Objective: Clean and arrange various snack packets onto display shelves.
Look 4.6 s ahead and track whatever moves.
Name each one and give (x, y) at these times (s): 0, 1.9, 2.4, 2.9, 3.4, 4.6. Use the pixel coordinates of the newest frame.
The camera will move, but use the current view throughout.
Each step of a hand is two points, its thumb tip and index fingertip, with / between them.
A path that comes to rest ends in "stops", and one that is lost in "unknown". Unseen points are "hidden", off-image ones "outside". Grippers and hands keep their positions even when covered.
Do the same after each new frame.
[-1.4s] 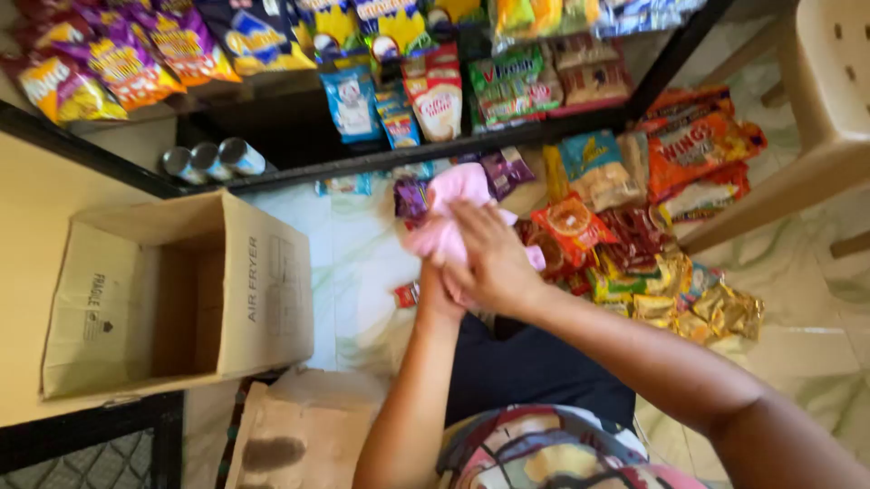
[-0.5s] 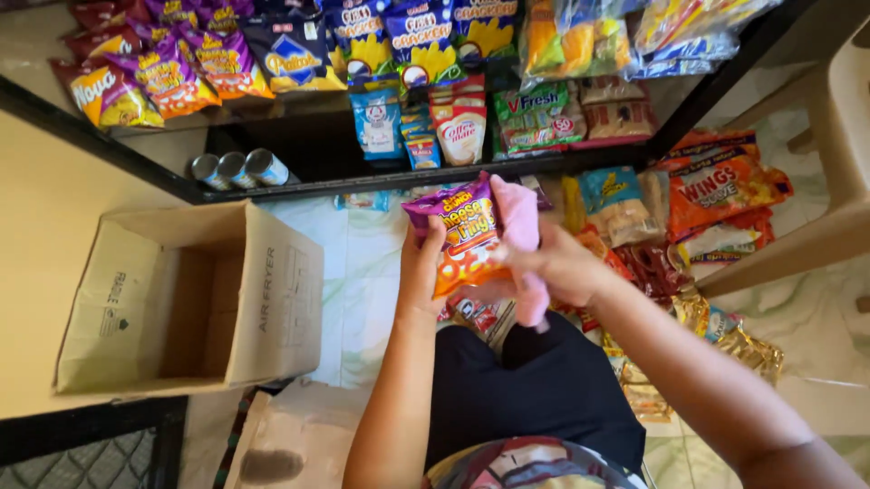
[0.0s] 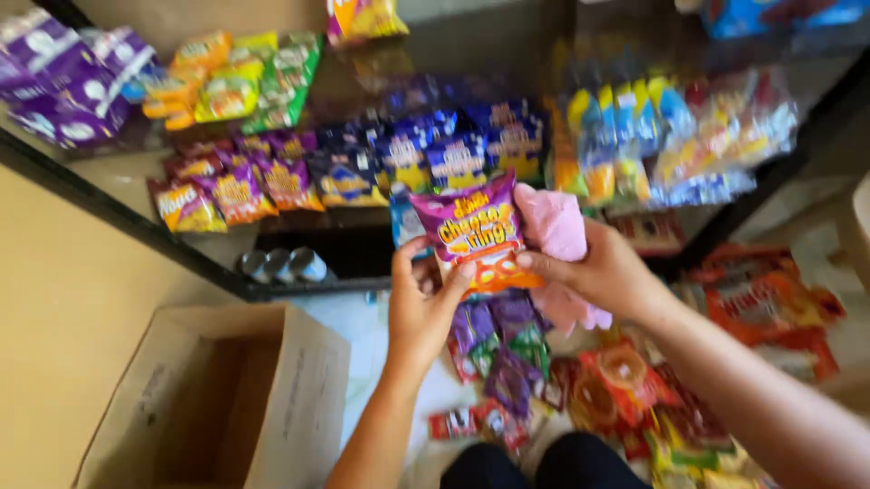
pink cleaning cloth: (555, 244) (497, 240) (492, 364) (513, 329) (519, 310) (528, 146)
purple and orange Cheese Rings packet: (476, 238) hidden hidden hidden hidden (352, 9)
purple Pillows snack packet: (511, 380) (511, 380) (491, 405) (499, 379) (512, 370) (451, 84)
left hand: (465, 267)/(435, 242) (432, 225)/(422, 214) (487, 382)/(475, 365) (499, 362)/(502, 344) (524, 378)/(508, 340) (432, 137)/(404, 108)
right hand: (527, 258)/(532, 234) (493, 242)/(495, 224) (490, 385)/(502, 346) (514, 322)/(514, 311) (517, 316)/(528, 301) (522, 159)/(521, 101)

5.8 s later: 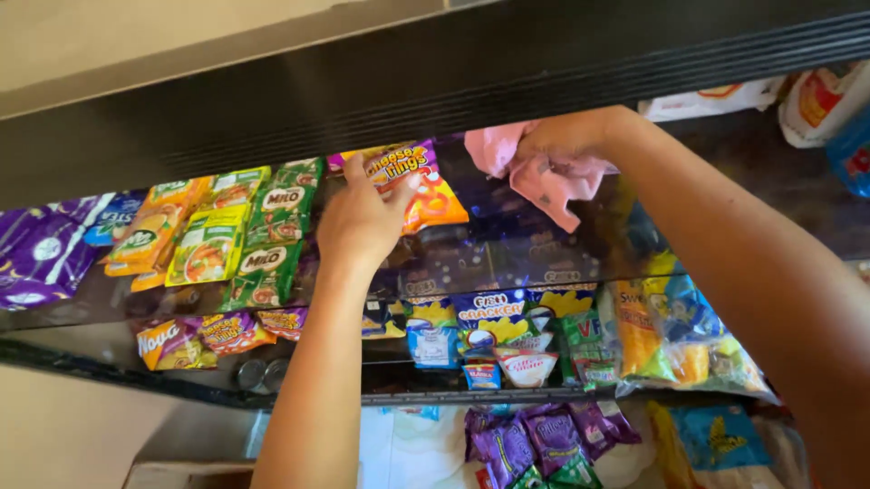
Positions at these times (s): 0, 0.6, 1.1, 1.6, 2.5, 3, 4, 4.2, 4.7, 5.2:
pink cleaning cloth: (537, 170) (458, 208) (463, 198) (536, 348) (513, 408) (532, 392) (643, 404) outside outside (601, 161)
purple and orange Cheese Rings packet: (412, 183) (362, 148) (361, 134) hidden hidden hidden (347, 79) stops
purple Pillows snack packet: (506, 451) (506, 451) (506, 451) (506, 451) (480, 405) (528, 468) outside outside (543, 392) outside
left hand: (413, 184)/(349, 161) (381, 151)/(324, 120) (373, 160)/(292, 113) (408, 269)/(392, 273) (497, 424)/(486, 419) outside/(517, 443) outside/(559, 481) outside/(511, 447) (539, 389)/(503, 278) (453, 64)/(413, 6)
right hand: (514, 170)/(516, 179) (433, 203)/(393, 149) (443, 195)/(421, 153) (552, 351)/(513, 298) (518, 430)/(528, 391) (541, 394)/(532, 388) (647, 424)/(643, 383) outside (622, 390)/(631, 376) (507, 45)/(550, 53)

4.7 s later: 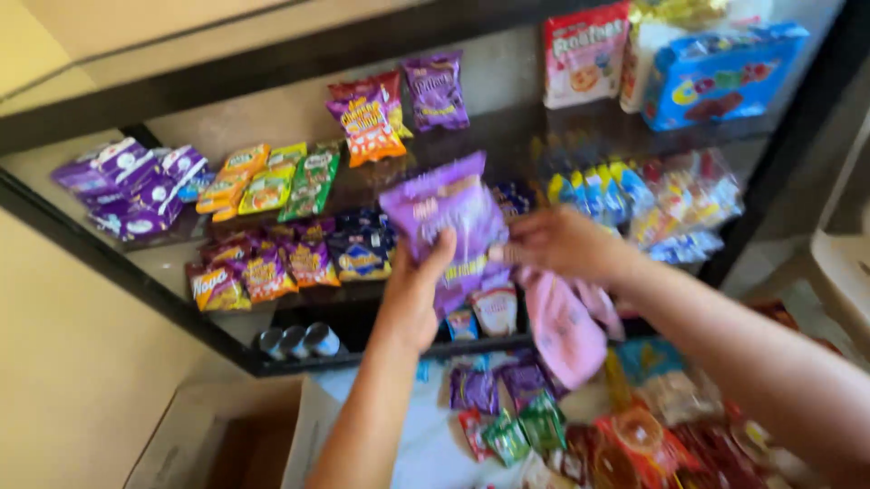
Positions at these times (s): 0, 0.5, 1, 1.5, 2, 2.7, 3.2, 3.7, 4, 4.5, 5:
pink cleaning cloth: (564, 319) (508, 166) (498, 178) (500, 164) (487, 331) (480, 379) (474, 411) (498, 377) (504, 374) (520, 411) (552, 311)
purple Pillows snack packet: (446, 231) (420, 76) (428, 101) (427, 89) stops
purple Pillows snack packet: (474, 388) (474, 388) (474, 388) (474, 388) (474, 388) (474, 388) (447, 400) (481, 411) (523, 446) (539, 461) (482, 415)
left hand: (447, 236)/(436, 205) (417, 120)/(393, 93) (425, 142)/(403, 106) (428, 149)/(411, 126) (470, 314)/(459, 296) (447, 416)/(428, 407) (458, 406)/(463, 415) (482, 419)/(479, 398) (514, 433)/(509, 402) (560, 464)/(551, 419) (482, 412)/(471, 384)
right hand: (500, 254)/(514, 259) (444, 107)/(472, 111) (444, 136)/(473, 131) (477, 132)/(492, 123) (489, 339)/(481, 284) (473, 389)/(486, 372) (474, 404)/(474, 398) (492, 365)/(490, 372) (499, 371)/(500, 365) (500, 429)/(492, 403) (557, 300)/(539, 310)

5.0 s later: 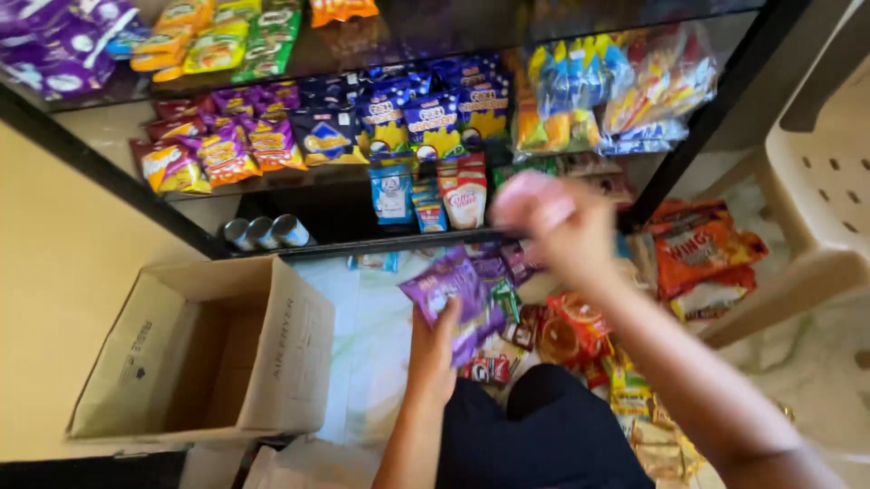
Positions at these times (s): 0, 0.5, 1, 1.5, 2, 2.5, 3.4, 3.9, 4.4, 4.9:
pink cleaning cloth: (530, 204) (554, 218) (548, 86) (451, 13) (460, 32) (470, 59) (482, 296) (475, 313) (457, 246) (473, 249)
purple Pillows snack packet: (455, 299) (462, 169) outside outside outside outside stops
purple Pillows snack packet: (489, 266) (489, 266) (489, 266) (489, 266) (489, 266) (489, 266) (489, 266) (453, 284) (440, 246) (452, 256)
left hand: (456, 298)/(448, 276) (452, 225)/(444, 205) outside outside outside (403, 26)/(380, 5) (444, 302)/(435, 294) (461, 303)/(453, 302) (463, 279)/(457, 263) (466, 263)/(458, 238)
right hand: (536, 192)/(518, 203) (553, 198)/(556, 175) (521, 59)/outside outside outside (454, 6)/(453, 6) (467, 275)/(471, 262) (471, 307)/(469, 294) (456, 266)/(455, 239) (479, 257)/(481, 227)

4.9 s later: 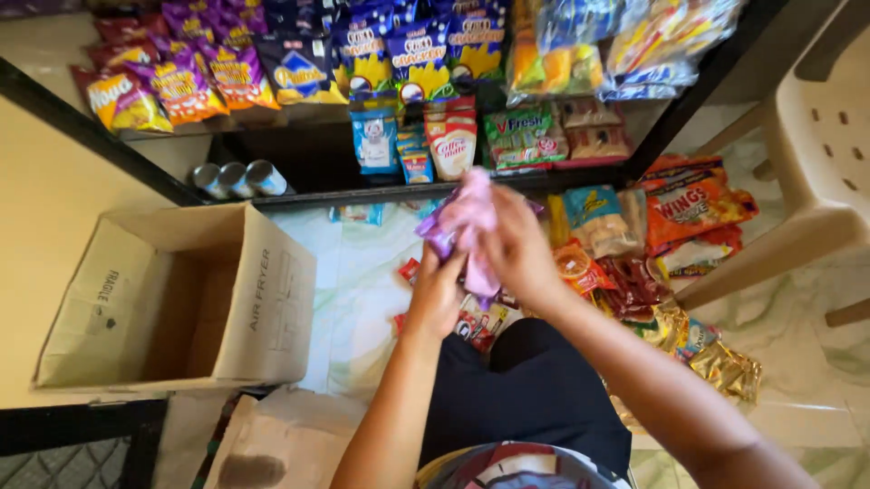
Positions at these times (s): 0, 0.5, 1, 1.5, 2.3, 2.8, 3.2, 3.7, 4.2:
pink cleaning cloth: (472, 224) (490, 191) (520, 86) outside outside outside outside outside outside
purple Pillows snack packet: (451, 238) (428, 233) (340, 17) outside outside outside outside outside outside
left hand: (463, 239)/(454, 210) (437, 221)/(421, 192) (379, 92)/(355, 32) outside outside outside outside outside outside
right hand: (479, 233)/(482, 201) (504, 189)/(502, 159) (523, 62)/(519, 58) outside outside outside outside outside outside

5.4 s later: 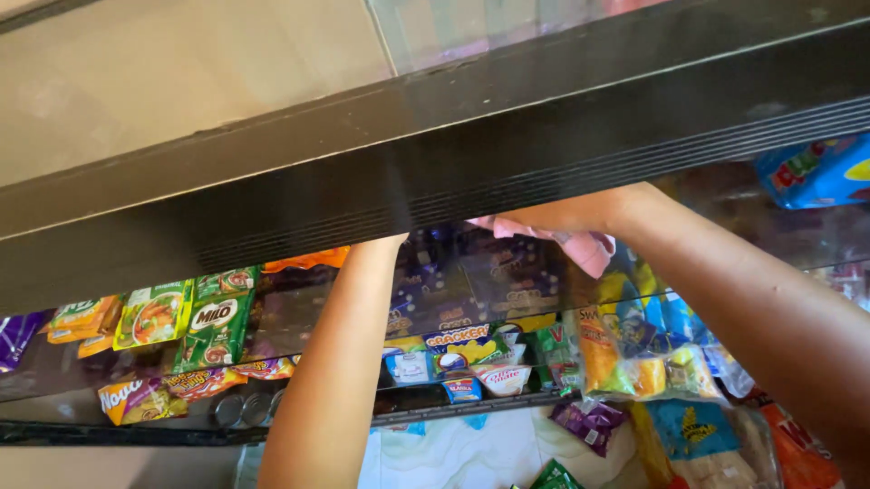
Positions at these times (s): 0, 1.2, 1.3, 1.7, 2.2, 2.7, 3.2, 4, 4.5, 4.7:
pink cleaning cloth: (564, 242) (466, 274) (471, 281) (494, 301) (490, 304) (451, 323) (592, 428) (546, 433) (541, 426) (556, 409)
dark purple snack packet: (587, 421) (587, 421) (587, 421) (587, 421) (587, 421) (587, 421) (587, 421) (524, 411) (551, 475) outside
left hand: (411, 155)/(412, 142) (317, 188)/(321, 180) (317, 183)/(319, 173) (316, 182)/(308, 167) (301, 135)/(280, 111) (316, 246)/(290, 216) (494, 427)/(483, 405) (533, 413)/(525, 410) (550, 452)/(535, 428) outside/(536, 467)
right hand: (473, 200)/(492, 220) (409, 248)/(410, 247) (409, 252)/(413, 257) (432, 254)/(437, 266) (425, 257)/(427, 245) (459, 336)/(445, 287) (580, 411)/(577, 390) (556, 446)/(547, 423) (560, 420)/(552, 412) (571, 417)/(565, 423)

